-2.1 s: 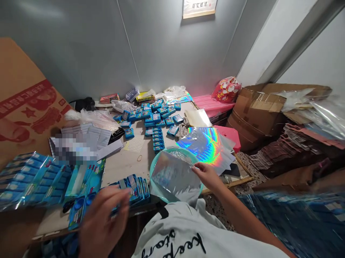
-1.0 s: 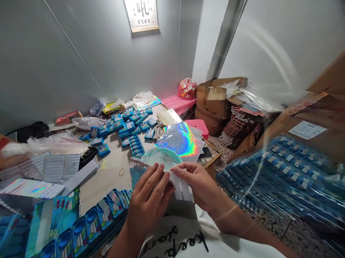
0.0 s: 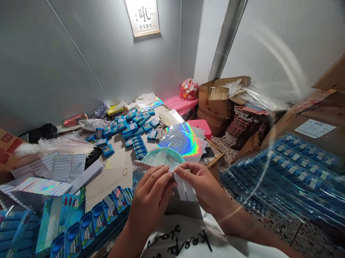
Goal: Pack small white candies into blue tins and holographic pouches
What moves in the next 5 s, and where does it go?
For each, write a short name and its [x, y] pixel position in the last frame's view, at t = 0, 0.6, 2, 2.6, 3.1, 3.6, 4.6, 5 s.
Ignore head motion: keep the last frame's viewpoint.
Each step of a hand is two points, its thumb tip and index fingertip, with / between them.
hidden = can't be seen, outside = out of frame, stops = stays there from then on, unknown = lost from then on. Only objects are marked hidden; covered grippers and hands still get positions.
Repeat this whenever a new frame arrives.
holographic sticker sheet: [174, 188] [175, 188] [171, 195] [175, 188] [184, 184] [188, 182] [187, 174] [183, 172]
left hand: [169, 183]/[173, 175] [171, 185]/[175, 179] [175, 187]/[179, 187] [176, 187]/[181, 178] [184, 177]/[187, 174] [187, 173]/[189, 174] [187, 179]/[195, 169] [195, 194]/[199, 195]
right hand: [177, 168]/[177, 173] [179, 170]/[179, 175] [185, 185]/[177, 188] [185, 174]/[183, 182] [187, 169]/[190, 178] [192, 170]/[194, 179] [195, 162]/[197, 170] [194, 159]/[195, 166]

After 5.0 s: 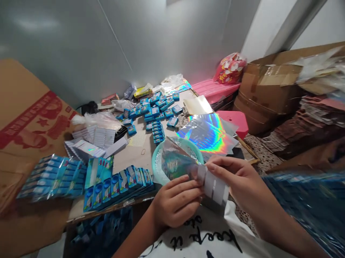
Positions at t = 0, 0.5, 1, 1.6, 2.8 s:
holographic sticker sheet: [191, 172] [176, 160] [172, 159] [155, 158] [155, 158]
small holographic sticker strip: hidden [93, 182] [101, 186] [107, 177] [107, 179]
left hand: [198, 202]/[203, 205] [84, 183]/[72, 193] [101, 179]/[99, 181] [109, 172]/[109, 170] [107, 172]/[106, 171]
right hand: [207, 165]/[207, 172] [186, 142]/[188, 142] [177, 163]/[183, 153] [110, 181]/[107, 180] [109, 183]/[110, 187]

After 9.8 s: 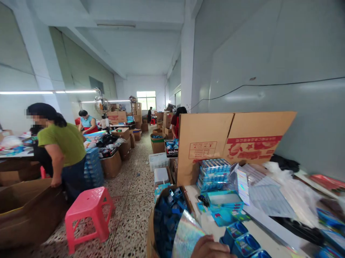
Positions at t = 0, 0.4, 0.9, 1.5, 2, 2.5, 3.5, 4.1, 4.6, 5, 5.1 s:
small holographic sticker strip: hidden hidden outside [289, 253] [280, 245] [275, 245] hidden hidden hidden hidden hidden

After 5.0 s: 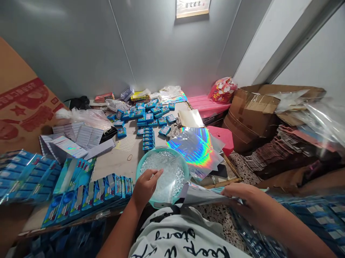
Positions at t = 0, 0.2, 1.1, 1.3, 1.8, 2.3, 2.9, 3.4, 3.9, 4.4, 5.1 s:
holographic sticker sheet: [202, 196] [206, 197] [181, 213] [182, 215] [180, 231] [170, 230] [166, 234] [170, 219] [190, 219] [194, 217] [154, 211]
clear plastic film: [169, 186] [169, 186] [175, 168] [176, 168] [178, 177] [174, 184] [146, 181] [159, 168] hidden hidden hidden
left hand: [156, 177]/[165, 170] [156, 176]/[164, 168] [162, 163]/[167, 155] [161, 163]/[166, 154] [155, 171]/[167, 163] [143, 169]/[157, 167] [117, 156]/[127, 154] [150, 149]/[151, 145] [166, 256]/[173, 188] outside/[200, 231] outside

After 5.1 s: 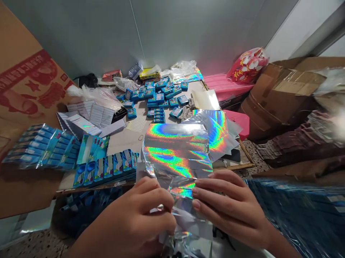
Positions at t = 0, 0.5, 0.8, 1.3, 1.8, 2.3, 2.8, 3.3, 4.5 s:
holographic sticker sheet: [178, 183] [186, 182] [197, 199] [178, 177] [177, 171] [164, 165] [148, 154] [131, 174] [126, 174]
left hand: [169, 224]/[169, 230] [180, 240]/[170, 228] [181, 213]/[184, 200] [152, 177]/[156, 172] [160, 168]/[169, 149] [143, 157]/[153, 149] [143, 155]/[148, 154] [134, 161]/[138, 156] [126, 162]/[130, 160]
right hand: [204, 206]/[190, 205] [219, 204]/[202, 203] [225, 197]/[212, 194] [209, 174]/[205, 160] [190, 166]/[181, 159] [189, 160]/[184, 160] [159, 162]/[151, 151] [152, 161]/[143, 163] [143, 161]/[134, 168]

